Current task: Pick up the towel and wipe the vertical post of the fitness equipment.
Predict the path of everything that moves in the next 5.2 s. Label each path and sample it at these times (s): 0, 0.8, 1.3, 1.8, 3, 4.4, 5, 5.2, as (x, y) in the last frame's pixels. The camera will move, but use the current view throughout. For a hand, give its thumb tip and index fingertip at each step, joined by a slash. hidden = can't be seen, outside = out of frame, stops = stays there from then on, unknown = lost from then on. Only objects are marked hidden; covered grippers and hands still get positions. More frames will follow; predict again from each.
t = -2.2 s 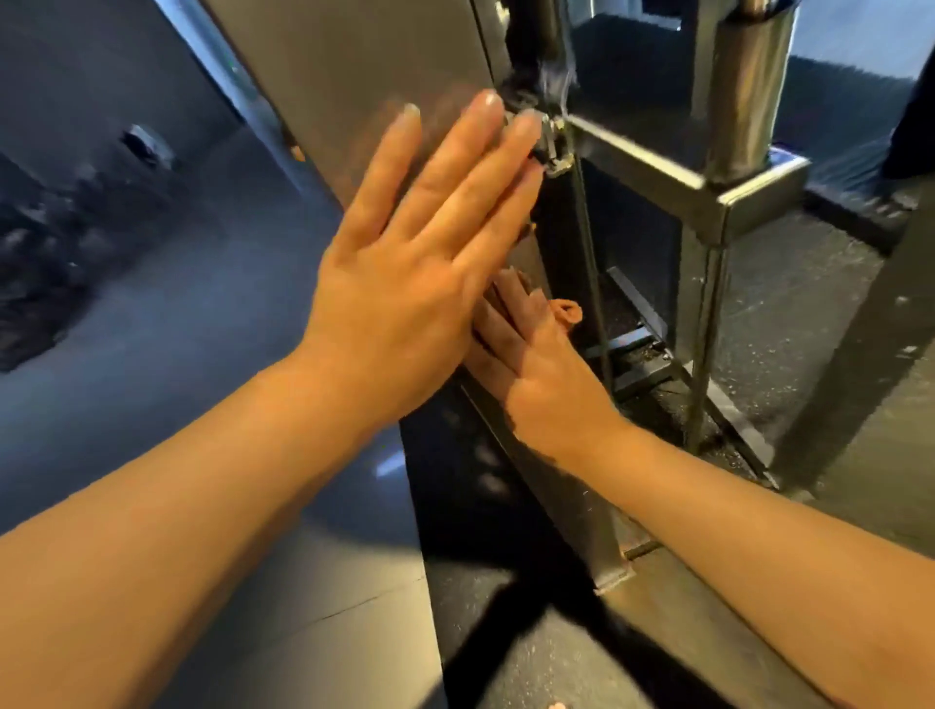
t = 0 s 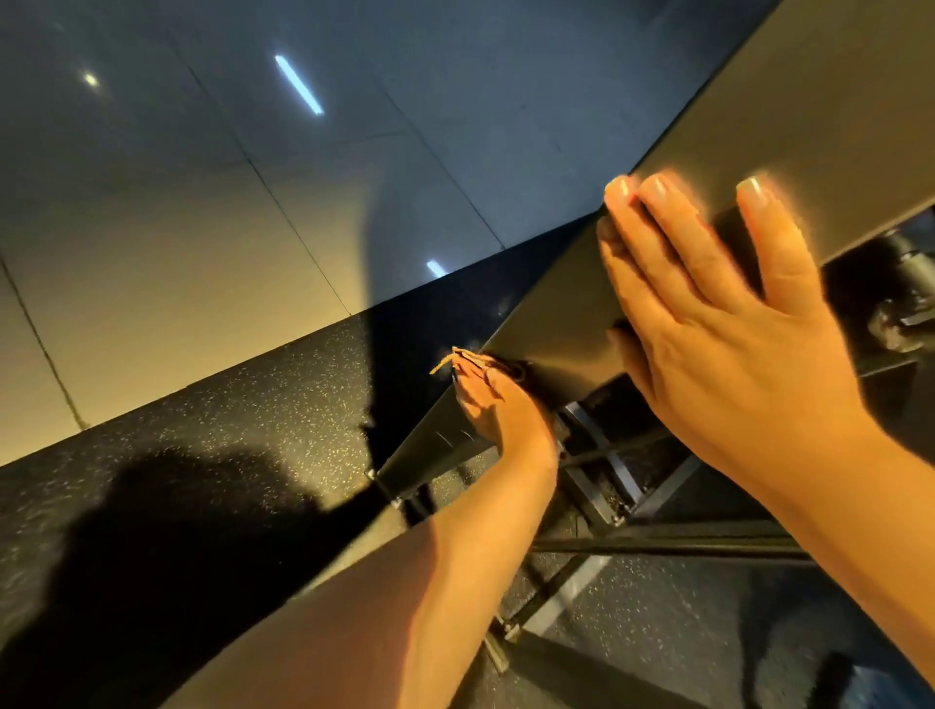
small brown towel: (485, 367) (540, 352) (530, 399) (536, 387) (473, 429) (483, 440) (465, 444) (490, 430)
left hand: (476, 389)/(471, 391) (555, 382)/(507, 329) (524, 403)/(516, 371) (511, 380)/(509, 361) (475, 435)/(464, 411) (469, 444)/(468, 416) (461, 454)/(464, 438) (476, 437)/(484, 422)
right hand: (616, 316)/(619, 193) (573, 348)/(572, 250) (546, 358)/(555, 268) (588, 374)/(606, 293) (490, 396)/(495, 329) (460, 425)/(463, 365) (460, 431)/(459, 379) (463, 430)/(462, 380)

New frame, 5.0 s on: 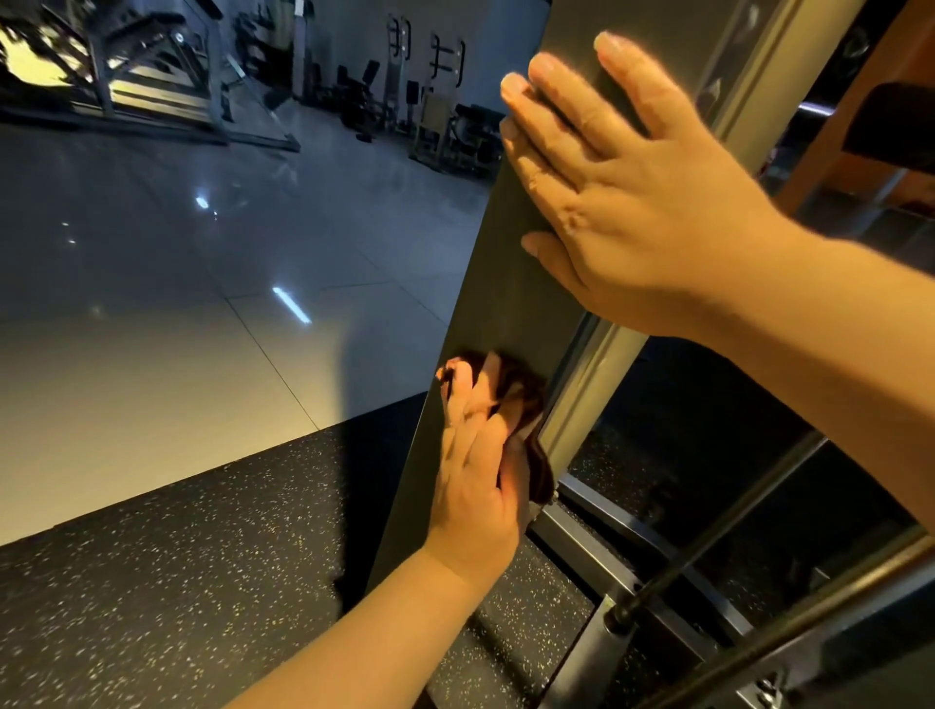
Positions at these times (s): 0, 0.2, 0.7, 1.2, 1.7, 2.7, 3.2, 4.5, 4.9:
small brown towel: (516, 402) (565, 320) (485, 390) (515, 388) (487, 380) (477, 406) (491, 358) (437, 426) (410, 454)
left hand: (510, 433)/(513, 381) (539, 345)/(552, 307) (502, 370)/(472, 321) (506, 404)/(484, 344) (497, 409)/(449, 356) (485, 432)/(434, 380) (488, 381)/(443, 333) (440, 449)/(407, 413) (424, 473)/(391, 449)
right hand: (522, 232)/(507, 108) (530, 214)/(513, 104) (503, 299)/(502, 174) (486, 338)/(478, 194) (484, 357)/(462, 248) (483, 357)/(460, 252) (492, 336)/(461, 256) (458, 425)/(435, 335) (451, 454)/(412, 379)

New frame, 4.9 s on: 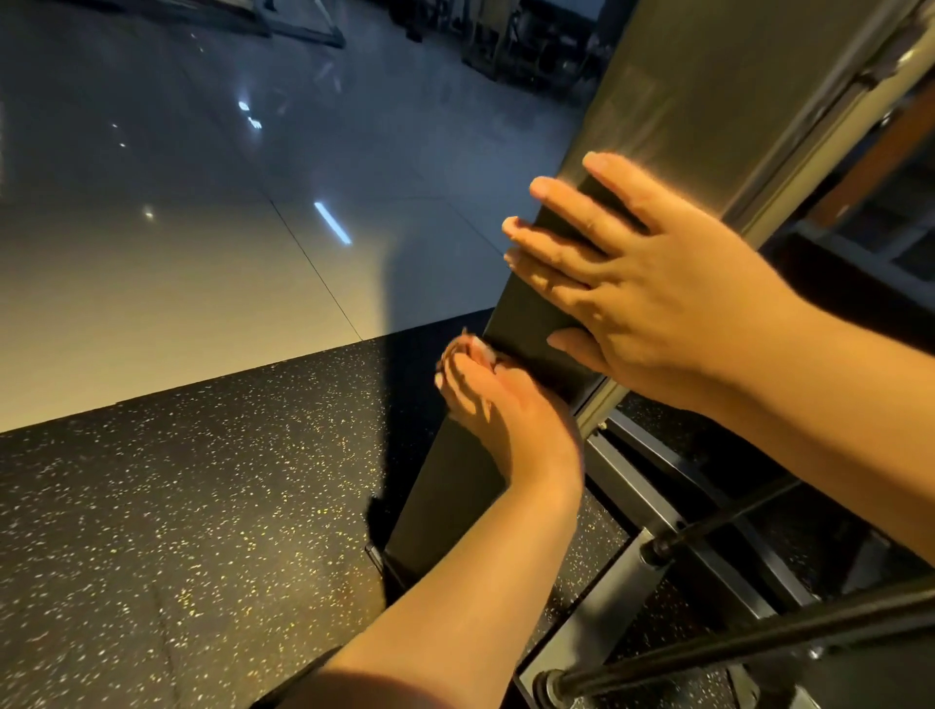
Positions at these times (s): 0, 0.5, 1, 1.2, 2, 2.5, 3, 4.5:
small brown towel: (476, 351) (440, 436) (466, 406) (431, 454) (503, 288) (527, 238) (618, 167) outside
left hand: (491, 372)/(455, 345) (449, 450)/(437, 443) (485, 422)/(436, 405) (430, 464)/(420, 466) (531, 307)/(469, 284) (563, 244)/(492, 235) (608, 120)/(650, 93) unknown
right hand: (544, 340)/(501, 246) (546, 332)/(502, 254) (548, 331)/(508, 259) (533, 347)/(498, 268) (624, 275)/(605, 185) (698, 198)/(670, 103) (656, 237)/(648, 145) outside

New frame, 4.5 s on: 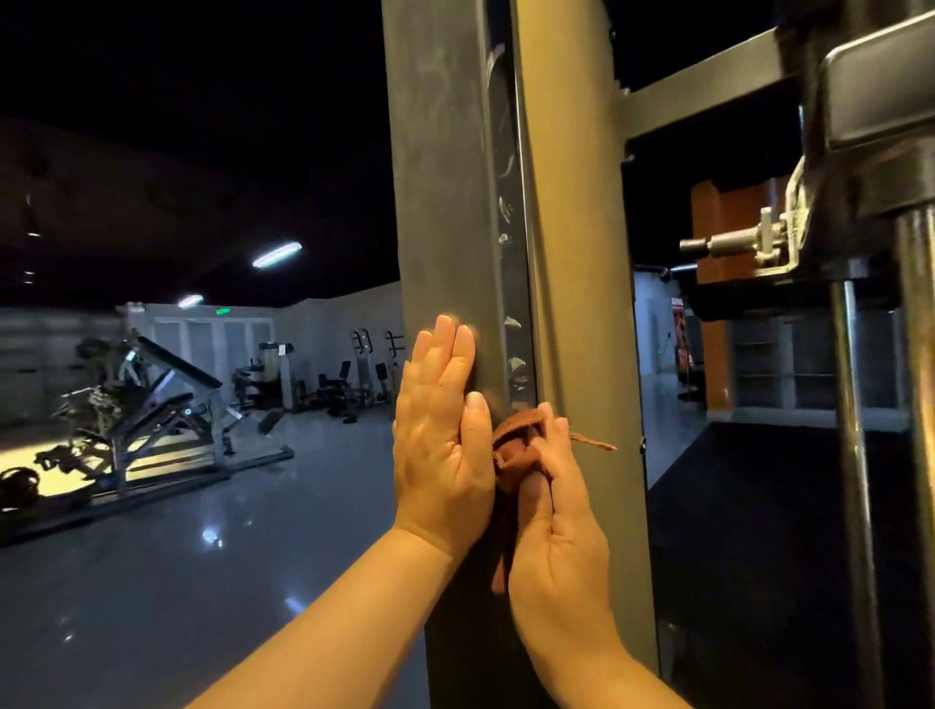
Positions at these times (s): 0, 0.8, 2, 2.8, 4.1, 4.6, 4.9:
small brown towel: (516, 453) (504, 252) (501, 283) (499, 167) (505, 249) (515, 375) (517, 405)
left hand: (471, 393)/(462, 331) (477, 301)/(462, 244) (476, 272)/(460, 214) (474, 281)/(458, 218) (474, 261)/(459, 201) (481, 363)/(465, 302) (477, 367)/(461, 306)
right hand: (534, 470)/(531, 406) (519, 294)/(519, 222) (515, 315)/(506, 272) (516, 199)/(496, 167) (518, 277)/(505, 225) (525, 408)/(518, 340) (527, 444)/(520, 381)

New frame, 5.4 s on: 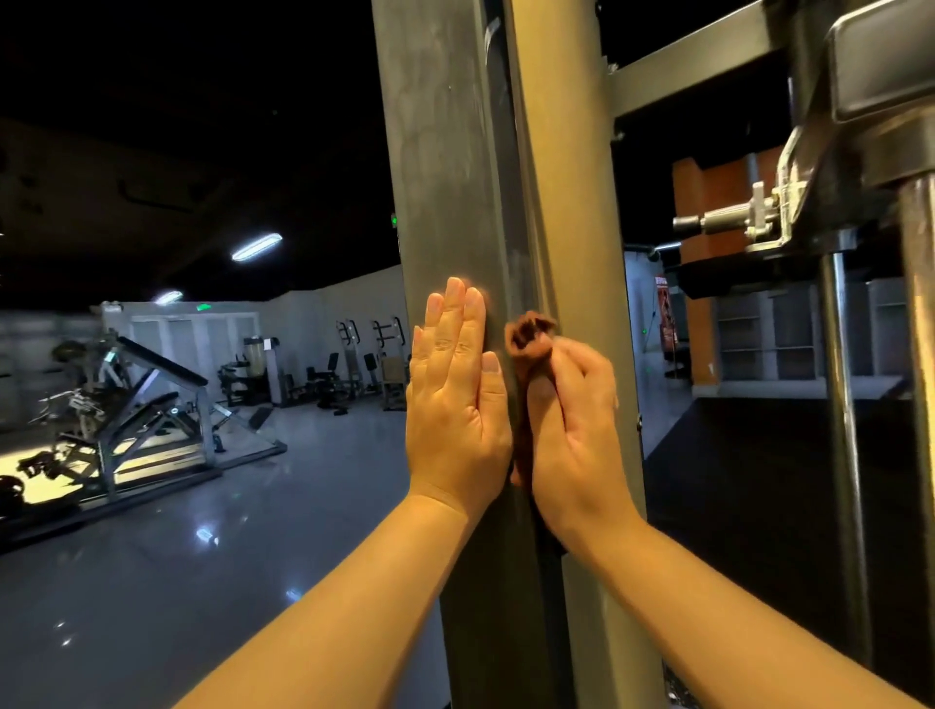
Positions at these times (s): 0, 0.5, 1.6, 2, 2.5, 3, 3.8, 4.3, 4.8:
small brown towel: (529, 348) (528, 344) (539, 370) (539, 480) (546, 505) (540, 471) (536, 448) (546, 480) (558, 572)
left hand: (485, 354)/(465, 294) (487, 356)/(467, 293) (486, 358)/(466, 295) (493, 427)/(473, 364) (491, 431)/(469, 368) (491, 429)/(469, 369) (497, 462)/(475, 396) (498, 462)/(476, 400) (508, 554)/(480, 486)
right hand: (543, 376)/(525, 339) (537, 385)/(534, 329) (543, 409)/(534, 340) (549, 533)/(537, 458) (549, 561)/(549, 481) (545, 532)/(544, 446) (543, 502)/(539, 431) (548, 540)/(544, 461) (554, 648)/(560, 567)

